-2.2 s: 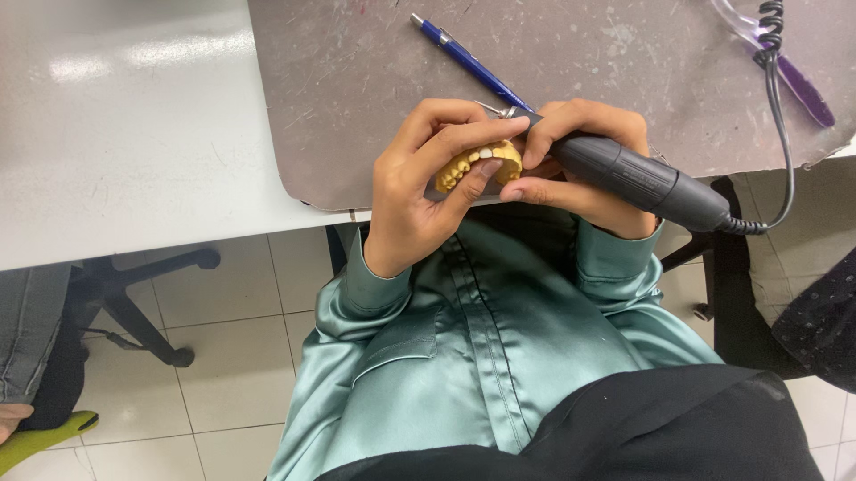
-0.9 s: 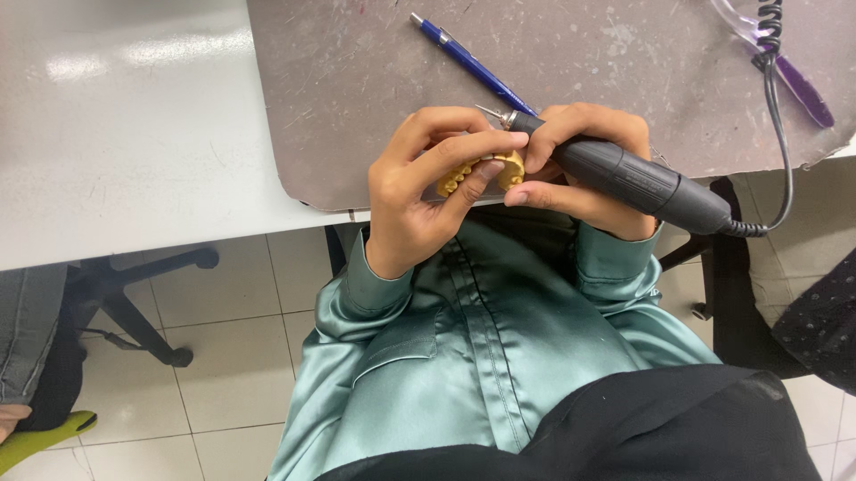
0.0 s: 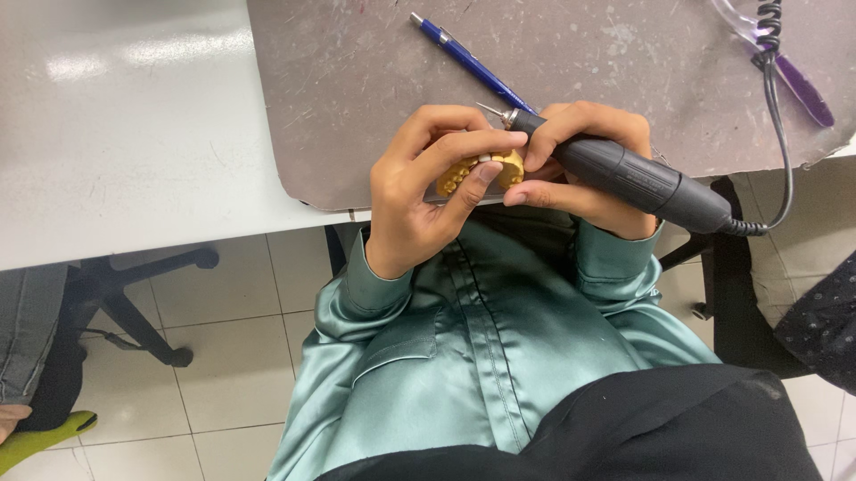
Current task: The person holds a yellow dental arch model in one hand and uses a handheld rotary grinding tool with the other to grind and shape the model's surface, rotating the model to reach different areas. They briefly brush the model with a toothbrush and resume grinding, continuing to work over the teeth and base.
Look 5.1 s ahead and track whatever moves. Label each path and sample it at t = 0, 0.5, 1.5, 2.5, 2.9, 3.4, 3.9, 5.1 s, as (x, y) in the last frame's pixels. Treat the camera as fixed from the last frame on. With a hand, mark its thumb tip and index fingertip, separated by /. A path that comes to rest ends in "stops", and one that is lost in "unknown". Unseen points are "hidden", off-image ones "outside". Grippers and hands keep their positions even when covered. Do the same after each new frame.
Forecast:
yellow dental arch model: (481, 167) (482, 164) (484, 164) (485, 164) (483, 161) (485, 159) (490, 170) (464, 132)
black corded rotary grinding tool: (627, 175) (627, 174) (631, 174) (631, 173) (630, 172) (631, 171) (626, 175) (585, 235)
left hand: (499, 160)/(509, 137) (492, 158)/(506, 133) (490, 161)/(503, 129) (487, 158)/(502, 130) (487, 158)/(499, 126) (494, 158)/(494, 128) (509, 179)/(504, 130) (488, 140)/(457, 82)
right hand: (514, 197)/(534, 159) (514, 194)/(534, 154) (517, 193)/(542, 158) (518, 193)/(541, 156) (518, 192)/(539, 154) (519, 188)/(544, 156) (514, 172)/(539, 144) (503, 194)/(537, 142)

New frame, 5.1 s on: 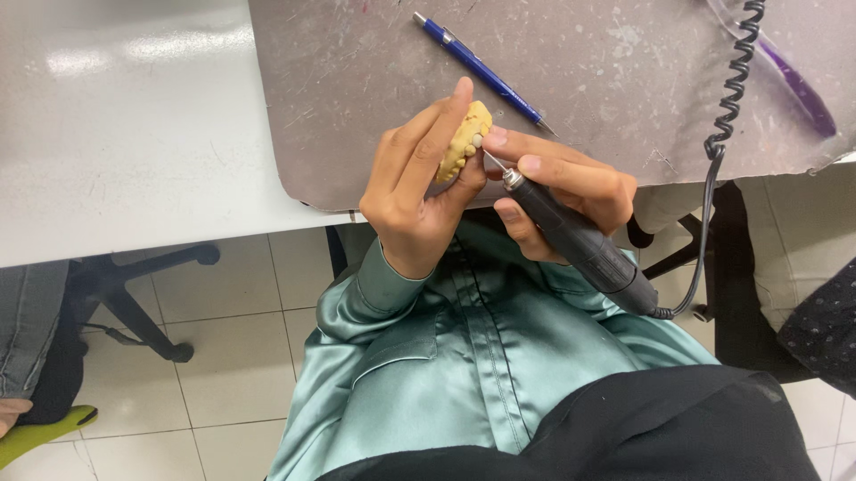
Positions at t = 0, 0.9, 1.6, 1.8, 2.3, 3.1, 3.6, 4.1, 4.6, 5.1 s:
yellow dental arch model: (464, 140) (467, 164) (470, 153) (470, 152) (467, 147) (470, 152) (471, 152) (468, 156) (471, 163) (471, 170)
black corded rotary grinding tool: (582, 243) (572, 258) (572, 257) (571, 259) (568, 273) stops
left hand: (488, 148)/(457, 92) (496, 165)/(479, 118) (492, 158)/(479, 112) (488, 158)/(477, 117) (482, 152)/(481, 121) (490, 156)/(482, 117) (486, 151)/(480, 119) (480, 156)/(479, 123) (479, 162)/(476, 126) (490, 171)/(477, 139)
right hand: (502, 201)/(536, 152) (493, 203)/(539, 182) (498, 200)/(544, 185) (499, 206)/(542, 191) (493, 215)/(536, 204) (486, 211)/(525, 204) (481, 211)/(523, 204) (482, 213)/(524, 202) (485, 213)/(526, 204) (488, 230)/(525, 213)

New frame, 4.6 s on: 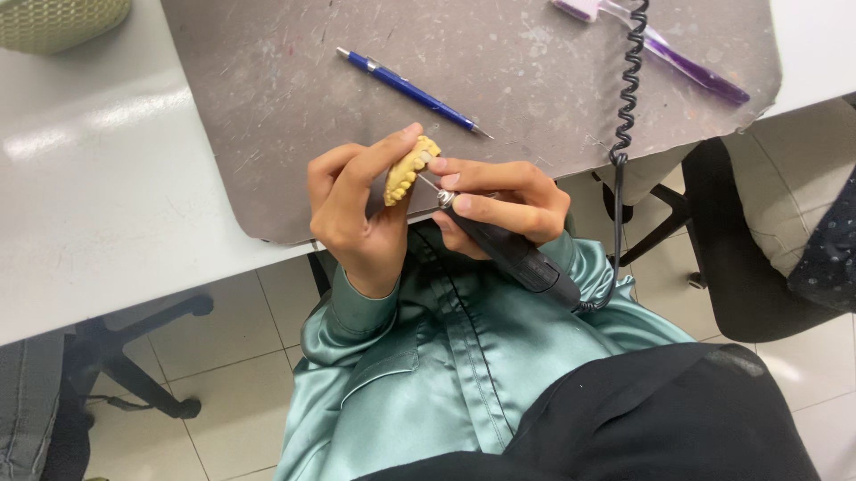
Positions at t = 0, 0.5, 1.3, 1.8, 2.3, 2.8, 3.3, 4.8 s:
yellow dental arch model: (411, 168) (411, 174) (412, 171) (407, 178) (407, 183) (406, 184) (400, 187) (400, 200)
black corded rotary grinding tool: (512, 254) (514, 256) (524, 254) (529, 254) (531, 251) (539, 245) (541, 244) (546, 254)
left hand: (421, 166)/(405, 133) (432, 173)/(406, 144) (426, 165)/(384, 174) (418, 173)/(375, 174) (410, 179)/(384, 168) (417, 183)/(392, 153) (422, 188)/(378, 173) (419, 199)/(389, 177)
right hand: (434, 213)/(464, 196) (440, 228)/(467, 206) (456, 235)/(477, 210) (460, 233)/(484, 206) (462, 233)/(481, 205) (476, 234)/(487, 205) (477, 233)/(498, 203) (480, 242)/(499, 210)

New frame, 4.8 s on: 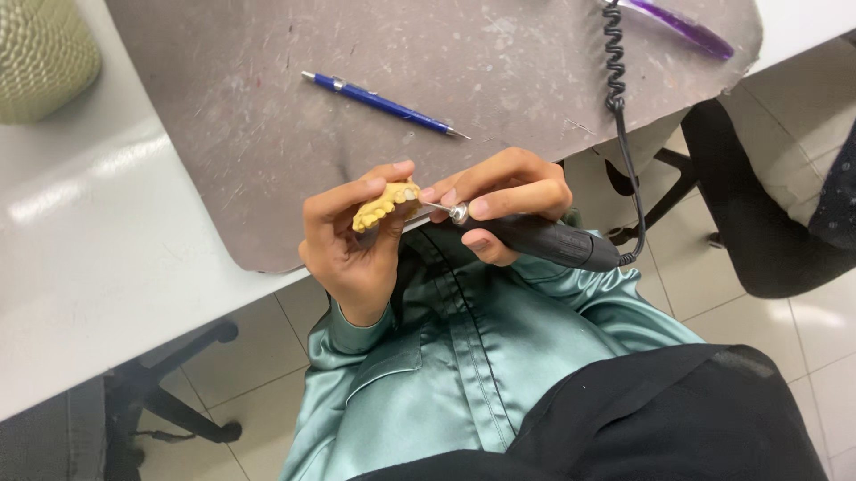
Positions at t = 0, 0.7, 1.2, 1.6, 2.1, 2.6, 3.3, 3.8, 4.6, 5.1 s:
yellow dental arch model: (385, 204) (388, 212) (389, 208) (396, 206) (403, 201) (403, 205) stops
left hand: (405, 200)/(370, 182) (406, 204)/(373, 189) (406, 196)/(374, 185) (407, 192)/(374, 186) (399, 188)/(381, 186) (411, 199)/(382, 207) (411, 207)/(385, 212) (423, 208)/(384, 212) stops
right hand: (470, 234)/(483, 200) (467, 238)/(481, 209) (466, 237)/(481, 207) (469, 228)/(483, 198) (477, 220)/(491, 187) (474, 224)/(488, 192) (460, 224)/(472, 202) (452, 224)/(467, 205) stops

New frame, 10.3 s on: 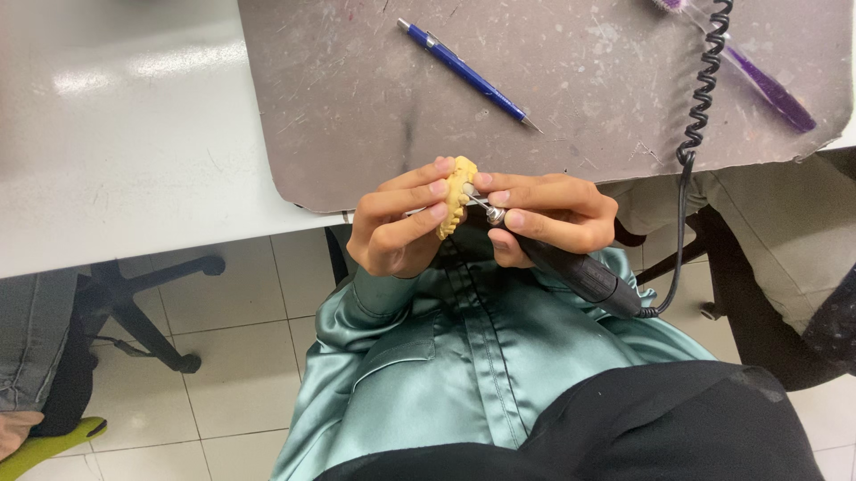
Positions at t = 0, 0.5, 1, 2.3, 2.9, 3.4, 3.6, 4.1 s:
yellow dental arch model: (457, 195) (456, 195) (456, 194) (465, 193) (448, 198) (443, 187) stops
left hand: (473, 202)/(441, 204) (470, 204)/(441, 203) (469, 201)/(440, 200) (479, 197)/(451, 193) (458, 204)/(419, 203) (451, 189)/(427, 183) (448, 180)/(450, 181) (445, 185)/(407, 174)
right hand: (491, 229)/(514, 213) (493, 227)/(514, 211) (492, 227)/(513, 211) (511, 231)/(532, 214) (510, 233)/(531, 216) (511, 234)/(534, 218) (508, 237)/(530, 218) (513, 230)/(534, 213)

